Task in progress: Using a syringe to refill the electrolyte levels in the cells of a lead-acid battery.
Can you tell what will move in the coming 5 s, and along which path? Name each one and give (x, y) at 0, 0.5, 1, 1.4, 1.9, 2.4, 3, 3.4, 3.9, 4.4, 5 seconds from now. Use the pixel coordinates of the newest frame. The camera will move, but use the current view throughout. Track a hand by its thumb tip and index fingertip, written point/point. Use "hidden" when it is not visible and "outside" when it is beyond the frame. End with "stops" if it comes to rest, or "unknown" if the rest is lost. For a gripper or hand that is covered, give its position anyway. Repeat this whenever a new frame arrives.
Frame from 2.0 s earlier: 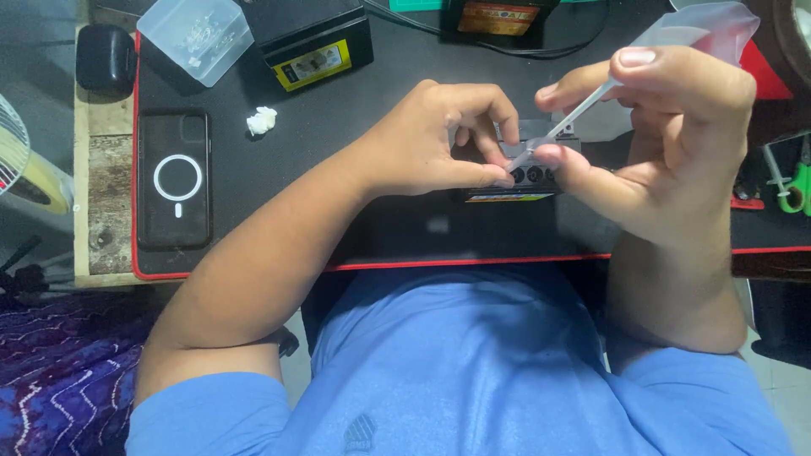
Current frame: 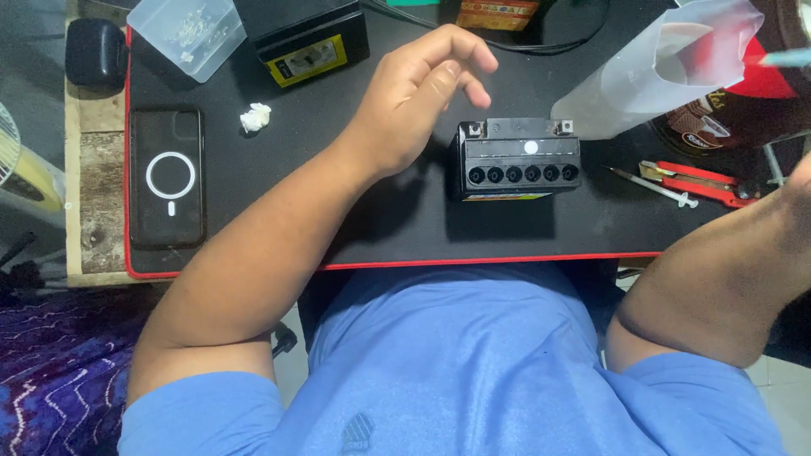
clear plastic syringe with white plunger: hidden (570, 143) (552, 146) (518, 157) (531, 151) (555, 142) (520, 154) (519, 159) (521, 160) (519, 161) (524, 156)
left hand: (460, 69)/(489, 70) (478, 70)/(488, 85) (479, 71)/(489, 88) (489, 87)/(494, 92) (479, 134)/(503, 121) (482, 131)/(504, 119) (480, 131)/(502, 122) (483, 132)/(503, 122) (491, 154)/(516, 140) (495, 176)/(514, 152) (507, 181)/(521, 145)

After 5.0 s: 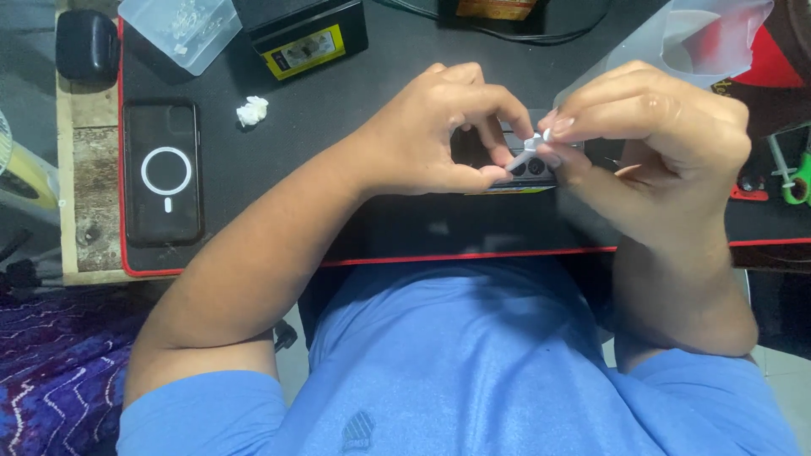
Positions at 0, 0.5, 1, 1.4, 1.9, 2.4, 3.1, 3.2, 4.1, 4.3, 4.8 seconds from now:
clear plastic syringe with white plunger: (526, 152) (528, 150) (532, 146) (537, 145) (541, 142) (543, 138) stops
left hand: (508, 177)/(522, 140) (503, 177)/(521, 141) (502, 178)/(517, 143) (501, 177)/(517, 146) (504, 177)/(515, 148) (497, 175)/(513, 146) (499, 176)/(511, 148) (498, 174)/(512, 149) (503, 175)/(513, 154) (501, 175)/(510, 157) (504, 176)/(509, 159)
right hand: (533, 134)/(554, 135) (531, 136)/(586, 117) (544, 131)/(614, 105) (559, 118)/(648, 72) (581, 98)/(682, 50) (601, 74)/(716, 46) (599, 80)/(690, 82) (597, 80)/(681, 89) (596, 80)/(653, 93) (595, 79)/(657, 93) (595, 77)/(649, 92)

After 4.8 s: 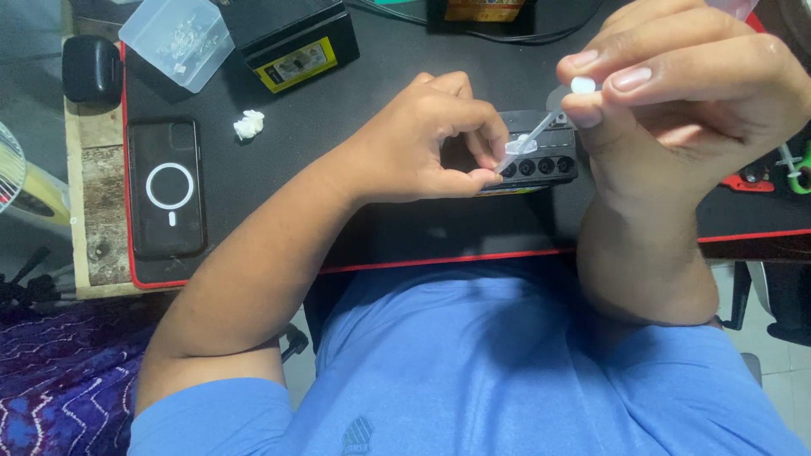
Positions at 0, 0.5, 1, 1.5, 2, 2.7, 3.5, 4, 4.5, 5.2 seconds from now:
right hand: (567, 81)/(622, 93) (573, 90)/(633, 92) (582, 95)/(634, 94) (585, 95)/(631, 95) (586, 90)/(635, 92) (640, 118)/(677, 32) outside outside/(482, 451) (599, 162)/(722, 118) (512, 166)/(595, 83)

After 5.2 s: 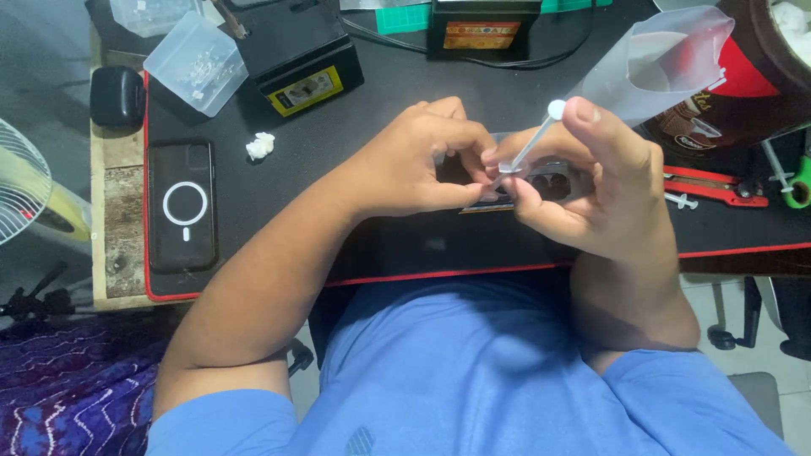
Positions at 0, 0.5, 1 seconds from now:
left hand: (486, 189)/(491, 169) (478, 191)/(493, 173) (448, 159)/(499, 125)

